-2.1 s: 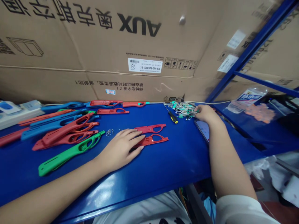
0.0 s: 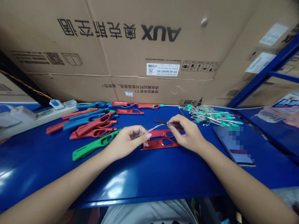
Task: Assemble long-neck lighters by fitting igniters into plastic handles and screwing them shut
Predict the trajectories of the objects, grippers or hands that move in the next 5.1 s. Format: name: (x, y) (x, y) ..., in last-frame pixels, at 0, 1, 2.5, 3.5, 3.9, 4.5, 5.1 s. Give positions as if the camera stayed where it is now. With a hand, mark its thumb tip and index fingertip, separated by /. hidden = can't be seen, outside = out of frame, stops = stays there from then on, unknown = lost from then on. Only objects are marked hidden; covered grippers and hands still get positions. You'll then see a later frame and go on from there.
metal lighter neck with wires and green tip: (169, 124) (166, 129) (159, 139) (159, 140) (158, 141) (168, 140) (178, 140)
left hand: (153, 135)/(148, 141) (147, 128)/(149, 128) (153, 143)/(156, 139) (152, 144)/(157, 141) (152, 144)/(157, 142) (160, 149)/(163, 139) (161, 143)/(161, 141)
right hand: (170, 127)/(169, 125) (167, 131)/(166, 128) (160, 141)/(159, 138) (162, 143)/(157, 142) (162, 143)/(158, 143) (165, 139)/(174, 144) (178, 140)/(182, 141)

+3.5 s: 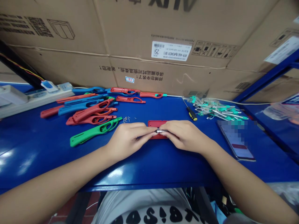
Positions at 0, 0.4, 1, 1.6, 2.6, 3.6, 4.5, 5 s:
metal lighter neck with wires and green tip: (161, 131) (161, 131) (170, 131) (180, 132) (182, 135) (175, 137) (173, 137) (173, 137)
left hand: (154, 134)/(160, 131) (154, 135)/(159, 132) (162, 140)/(165, 130) (163, 134)/(163, 131) (160, 135)/(163, 134) (155, 138)/(159, 137) (156, 132)/(159, 132) (155, 133)/(157, 132)
right hand: (164, 134)/(159, 132) (164, 134)/(160, 134) (168, 130)/(177, 136) (181, 132)/(184, 133) (184, 135)/(183, 137) (173, 141)/(169, 137) (169, 139)/(168, 138) (169, 140)/(170, 137)

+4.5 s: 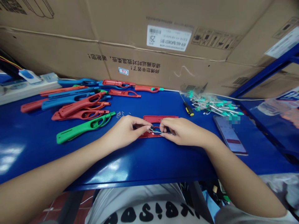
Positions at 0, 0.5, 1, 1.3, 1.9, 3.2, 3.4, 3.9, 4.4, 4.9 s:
left hand: (151, 128)/(154, 128) (150, 129)/(152, 128) (149, 130)/(150, 130) (145, 130)/(150, 133) (144, 137)/(146, 134) (147, 137)/(154, 133) (147, 136)/(155, 133) (145, 135)/(157, 133) stops
right hand: (164, 135)/(164, 134) (164, 136)/(165, 133) (166, 137)/(167, 134) (165, 138)/(167, 135) (163, 137)/(166, 135) (165, 134)/(164, 135) (165, 135)/(162, 134) (166, 131)/(165, 131) (162, 133)/(163, 133) (161, 130)/(162, 132)

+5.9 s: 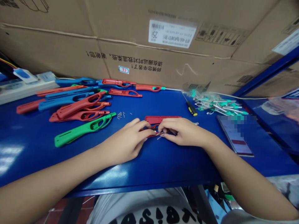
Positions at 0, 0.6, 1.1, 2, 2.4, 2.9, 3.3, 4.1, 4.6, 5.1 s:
metal lighter neck with wires and green tip: (170, 132) (169, 132) (170, 131) (174, 131) (179, 128) (180, 129) (181, 131) stops
small green plastic trigger: hidden hidden hidden hidden hidden hidden hidden (196, 87) (172, 110) (169, 117)
left hand: (147, 138)/(157, 136) (147, 138)/(157, 136) (147, 138)/(158, 136) (145, 138)/(159, 135) (142, 136)/(156, 133) (145, 134)/(155, 131) (143, 135)/(151, 134) (143, 135)/(151, 134) (147, 140)/(153, 132) (147, 137)/(154, 129)
right hand: (164, 136)/(160, 136) (163, 136)/(159, 136) (167, 136)/(163, 133) (169, 138)/(165, 137) (205, 98)/(198, 91) (197, 99)/(196, 95) (191, 96)/(192, 93) (191, 91)/(191, 88) (168, 108)/(172, 111) (166, 112)/(173, 117)

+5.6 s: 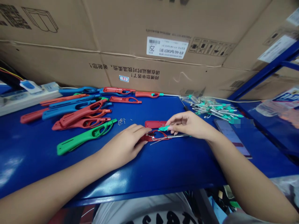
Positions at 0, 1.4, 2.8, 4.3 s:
small green plastic trigger: (164, 129) (154, 136) (156, 136) (156, 136)
left hand: (146, 140)/(153, 133) (146, 141)/(152, 137) (145, 140)/(153, 132) (149, 133)/(152, 133)
right hand: (167, 130)/(167, 128) (161, 137)/(161, 140) (190, 103)/(190, 102) (162, 134)/(160, 134)

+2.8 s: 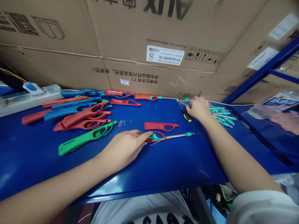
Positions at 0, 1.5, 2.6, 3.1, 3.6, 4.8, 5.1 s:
left hand: (144, 141)/(152, 133) (149, 134)/(151, 134) (149, 133)/(149, 136) (147, 130)/(146, 135) (147, 130)/(147, 136) (148, 134)/(150, 137) (149, 134)/(150, 137)
right hand: (187, 106)/(187, 105) (161, 135)/(159, 135) (163, 134)/(160, 133) (172, 131)/(168, 129) (174, 136)/(175, 141) (157, 140)/(156, 140) (157, 140)/(156, 139)

